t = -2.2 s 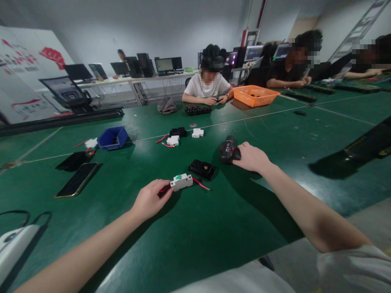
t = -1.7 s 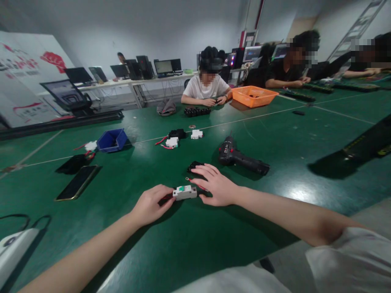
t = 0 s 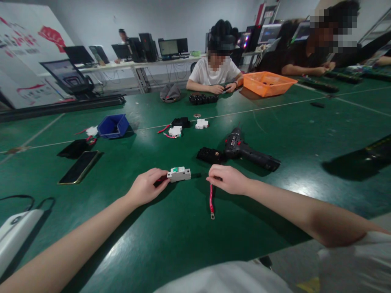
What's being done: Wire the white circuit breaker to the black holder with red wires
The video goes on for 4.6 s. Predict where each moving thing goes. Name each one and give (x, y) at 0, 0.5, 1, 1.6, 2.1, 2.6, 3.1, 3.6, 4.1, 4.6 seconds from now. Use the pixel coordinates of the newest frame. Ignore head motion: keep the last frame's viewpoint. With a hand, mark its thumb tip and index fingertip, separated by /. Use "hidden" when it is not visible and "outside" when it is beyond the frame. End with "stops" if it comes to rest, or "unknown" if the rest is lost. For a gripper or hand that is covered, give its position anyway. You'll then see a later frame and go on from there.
red wire with ring terminal: (211, 199) (212, 197) (203, 178) stops
right hand: (208, 179)/(213, 184) (213, 219)/(215, 205) (211, 184)/(212, 178) (210, 183)/(213, 183) (211, 184)/(214, 183) (210, 181)/(212, 180) (211, 178)/(211, 177) (211, 174)/(209, 173) (214, 173)/(208, 173) (213, 177)/(209, 178)

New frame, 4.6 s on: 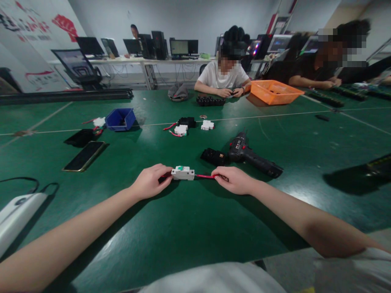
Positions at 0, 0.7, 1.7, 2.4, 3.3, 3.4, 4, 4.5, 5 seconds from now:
right hand: (216, 179)/(212, 179) (215, 179)/(212, 180) (214, 179)/(211, 178) (212, 183)/(210, 182) (213, 186)/(210, 185) (213, 185)/(210, 185) (212, 185)/(207, 185) (210, 184)/(207, 182) (209, 184)/(207, 181)

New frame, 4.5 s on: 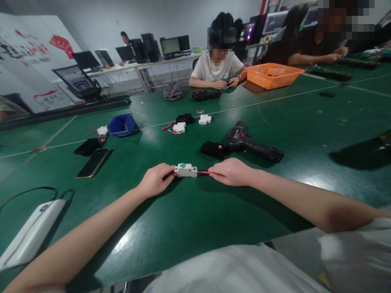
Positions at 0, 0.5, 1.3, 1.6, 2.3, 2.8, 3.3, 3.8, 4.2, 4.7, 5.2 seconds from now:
black cordless drill: (248, 142) (248, 142) (248, 142) (248, 142) (241, 140) (240, 140) (241, 140) (244, 136) (244, 137) (276, 138) (281, 161)
left hand: (174, 174)/(178, 170) (174, 175)/(176, 170) (174, 176)/(178, 163) (174, 177)/(181, 164) (176, 180)/(187, 166) stops
right hand: (211, 175)/(209, 174) (210, 175)/(208, 173) (213, 170)/(212, 165) (216, 166)/(213, 162) (240, 149)/(236, 129) (240, 149)/(236, 131) (239, 148)/(241, 130) (239, 144)/(249, 140) (242, 147)/(251, 142) (258, 146)/(251, 148) (253, 186)/(252, 186)

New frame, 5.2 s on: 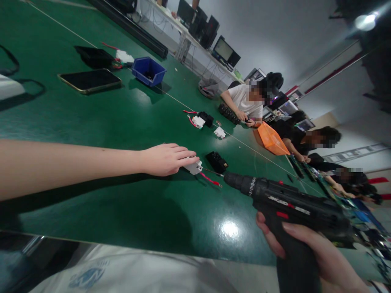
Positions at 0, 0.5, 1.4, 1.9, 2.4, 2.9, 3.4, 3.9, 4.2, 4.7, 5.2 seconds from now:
black cordless drill: (293, 213) (286, 210) (284, 210) (280, 208) (280, 208) (280, 209) (303, 195) (246, 168) (245, 173) (250, 182) (251, 184)
right hand: (277, 220)/(261, 217) (269, 213)/(258, 212) (265, 213)/(255, 212) (262, 215)/(257, 215) unknown

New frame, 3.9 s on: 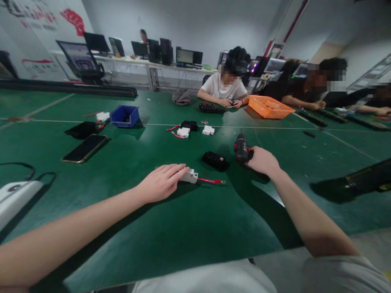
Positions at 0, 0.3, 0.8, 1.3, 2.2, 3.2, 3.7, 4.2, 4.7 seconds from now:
black cordless drill: (243, 151) (245, 156) (256, 163) (257, 165) (265, 167) stops
right hand: (242, 161)/(248, 155) (242, 165)/(249, 162) (254, 171)/(255, 163) (259, 169)/(255, 161) (220, 172)/(216, 157) (221, 173)/(216, 160) (224, 166)/(215, 160) (224, 164)/(216, 160) (233, 156)/(228, 154)

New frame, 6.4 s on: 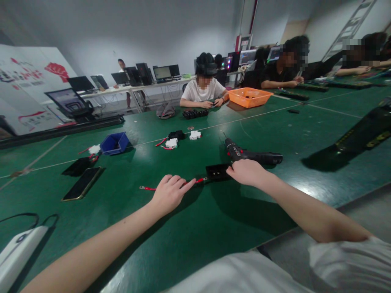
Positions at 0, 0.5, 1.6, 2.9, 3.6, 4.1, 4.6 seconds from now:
black holder: (219, 173) (223, 177) (223, 177) (222, 181) (222, 179) (223, 178) (226, 176)
right hand: (229, 166)/(236, 173) (233, 172)/(239, 179) (228, 176)/(238, 185) (227, 172)/(239, 180) (227, 171)/(240, 181) (226, 172)/(238, 183) (229, 176)/(240, 186)

